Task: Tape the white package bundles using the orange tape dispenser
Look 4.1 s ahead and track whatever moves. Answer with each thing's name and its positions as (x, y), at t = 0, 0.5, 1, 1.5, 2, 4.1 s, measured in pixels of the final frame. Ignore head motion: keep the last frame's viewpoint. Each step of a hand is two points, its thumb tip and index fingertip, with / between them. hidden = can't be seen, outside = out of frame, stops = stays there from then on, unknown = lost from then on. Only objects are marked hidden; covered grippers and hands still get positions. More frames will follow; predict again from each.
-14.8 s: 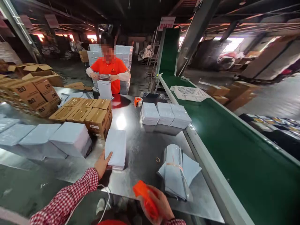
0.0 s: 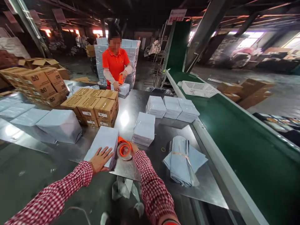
orange tape dispenser: hidden (109, 196) (103, 205) (149, 166) (145, 162) (150, 170)
left hand: (107, 167)/(114, 152) (108, 166)/(114, 151) (104, 166)/(114, 150) (105, 158)/(110, 148) (116, 173)/(116, 170) outside/(37, 221)

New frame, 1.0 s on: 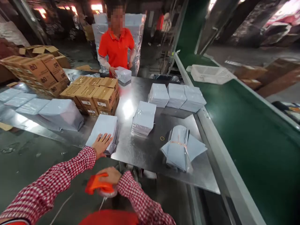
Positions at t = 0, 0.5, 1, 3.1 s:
orange tape dispenser: (102, 185) (144, 154) (140, 151) (143, 158)
left hand: (104, 154)/(112, 139) (102, 146)/(108, 138) (109, 160)/(111, 157) (33, 221)/(48, 195)
right hand: (104, 181)/(100, 177) (141, 146)/(138, 145) (138, 139)/(136, 139) (147, 155)/(145, 147)

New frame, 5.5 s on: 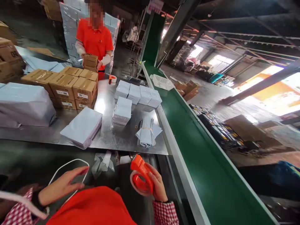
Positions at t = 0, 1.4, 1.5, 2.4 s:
orange tape dispenser: (142, 176) (169, 206) (169, 206) (156, 182)
right hand: (149, 170)/(145, 163) (175, 205)/(165, 196) (175, 205)/(165, 196) (162, 182)/(153, 174)

